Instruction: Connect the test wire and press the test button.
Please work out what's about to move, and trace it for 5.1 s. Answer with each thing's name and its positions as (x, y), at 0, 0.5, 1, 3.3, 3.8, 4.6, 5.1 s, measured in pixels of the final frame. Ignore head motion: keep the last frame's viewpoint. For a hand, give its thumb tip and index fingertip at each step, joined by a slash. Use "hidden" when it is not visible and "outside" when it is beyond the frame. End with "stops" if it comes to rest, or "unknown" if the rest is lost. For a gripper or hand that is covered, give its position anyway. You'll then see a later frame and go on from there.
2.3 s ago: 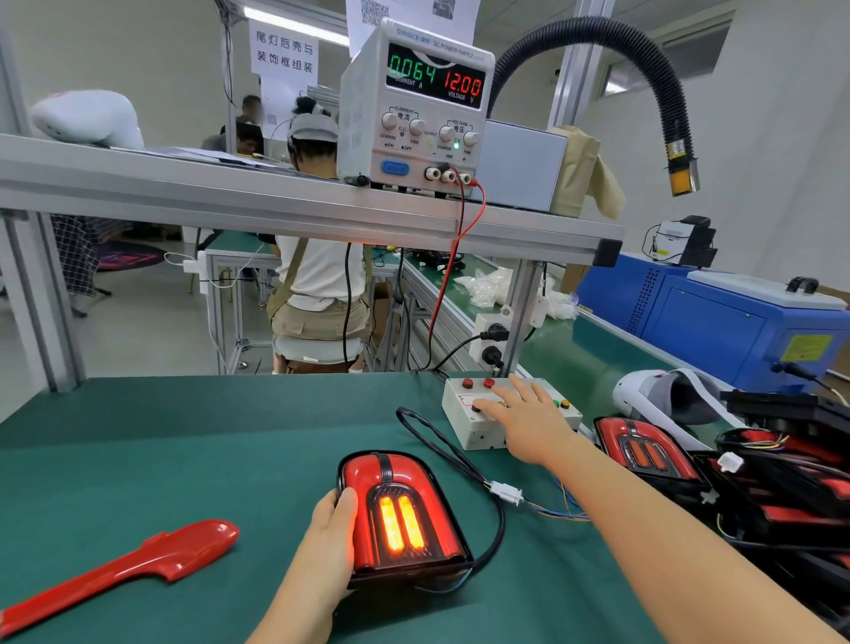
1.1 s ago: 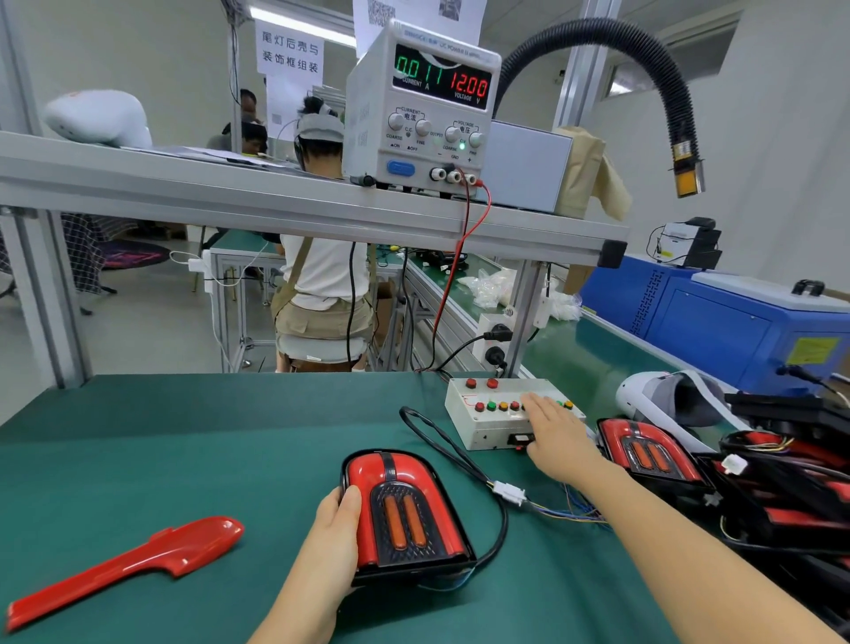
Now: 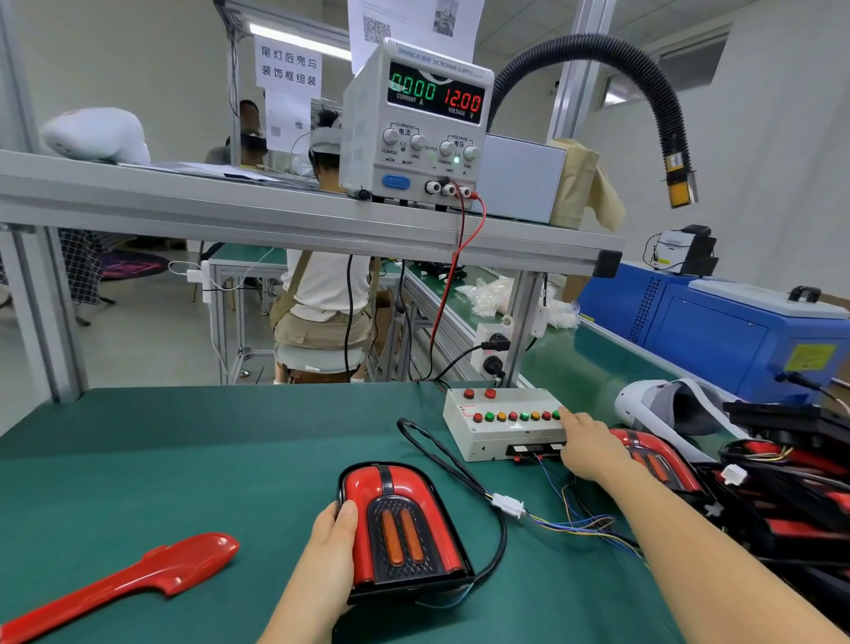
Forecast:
right hand: (569, 444)/(561, 404) (572, 440)/(559, 409) (570, 442)/(559, 407) (542, 441)/(501, 406) (539, 440)/(500, 406) (514, 435)/(474, 403) (512, 437)/(473, 407)

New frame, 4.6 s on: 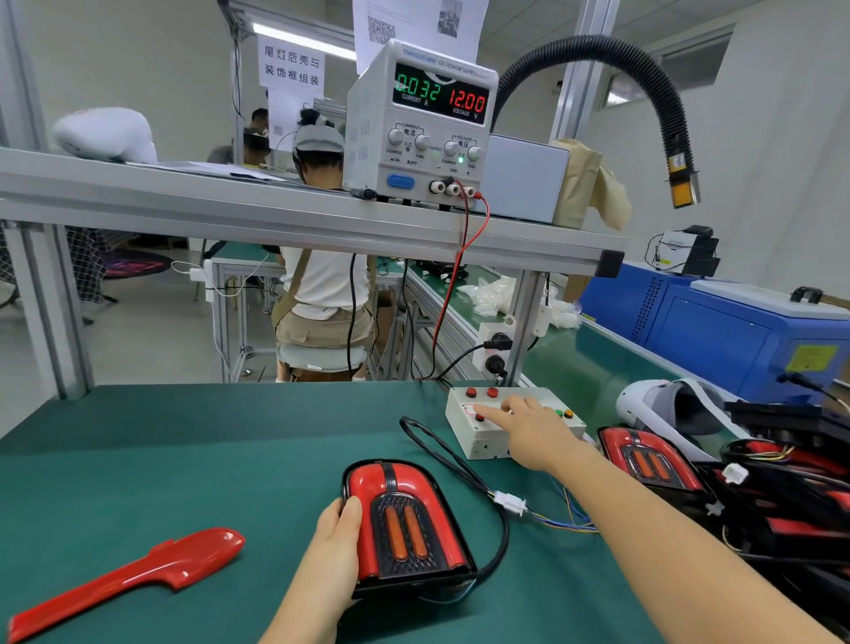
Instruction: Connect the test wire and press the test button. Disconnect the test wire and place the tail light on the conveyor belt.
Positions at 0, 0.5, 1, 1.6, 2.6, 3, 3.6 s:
red and black tail light with cable: (406, 526) (406, 526) (398, 527) (387, 530) (371, 520) (333, 523) (348, 524)
multicolored test wire with white connector: (549, 520) (549, 520) (549, 520) (524, 506) (536, 511) (552, 514) (552, 514)
left hand: (353, 490)/(358, 494) (350, 489)/(353, 493) (342, 496)/(357, 502) (380, 490)/(376, 468) (448, 481)/(486, 478) (411, 505)/(441, 484) (321, 511)/(285, 544)
right hand: (516, 433)/(476, 402) (514, 436)/(475, 406) (499, 476)/(529, 488) (499, 490)/(498, 489) (503, 468)/(496, 474) (428, 493)/(431, 513) (391, 537)/(404, 513)

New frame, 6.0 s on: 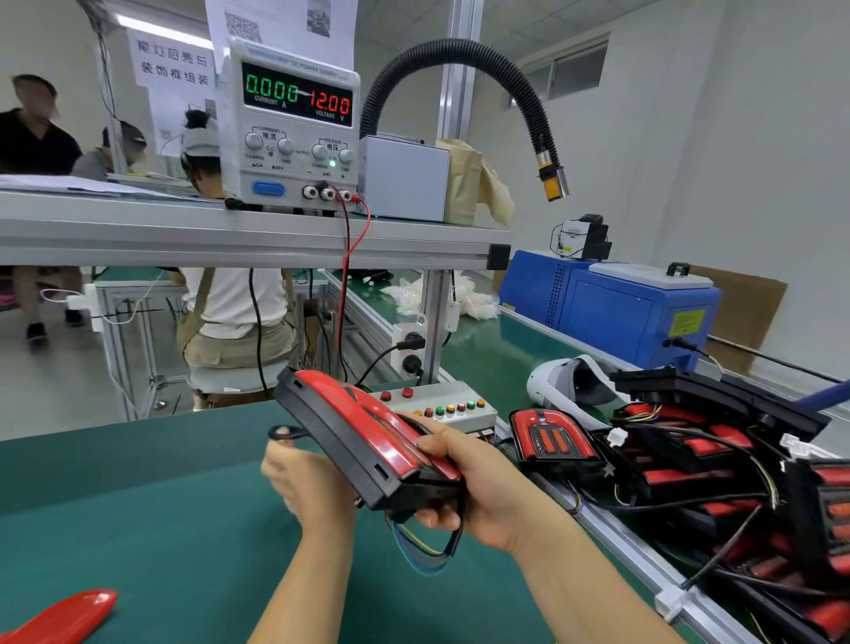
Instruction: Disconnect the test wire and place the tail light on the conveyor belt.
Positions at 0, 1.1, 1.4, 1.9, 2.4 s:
red and black tail light with cable: (372, 442) (450, 418) (546, 398) (564, 405) (566, 408)
left hand: (300, 445)/(293, 441) (368, 411)/(376, 418) (508, 413)/(522, 412) (528, 426)/(531, 429) (525, 402)/(529, 412)
right hand: (416, 450)/(378, 431) (487, 428)/(479, 393) (569, 407)/(563, 388) (579, 406)/(611, 404) (576, 427)/(606, 404)

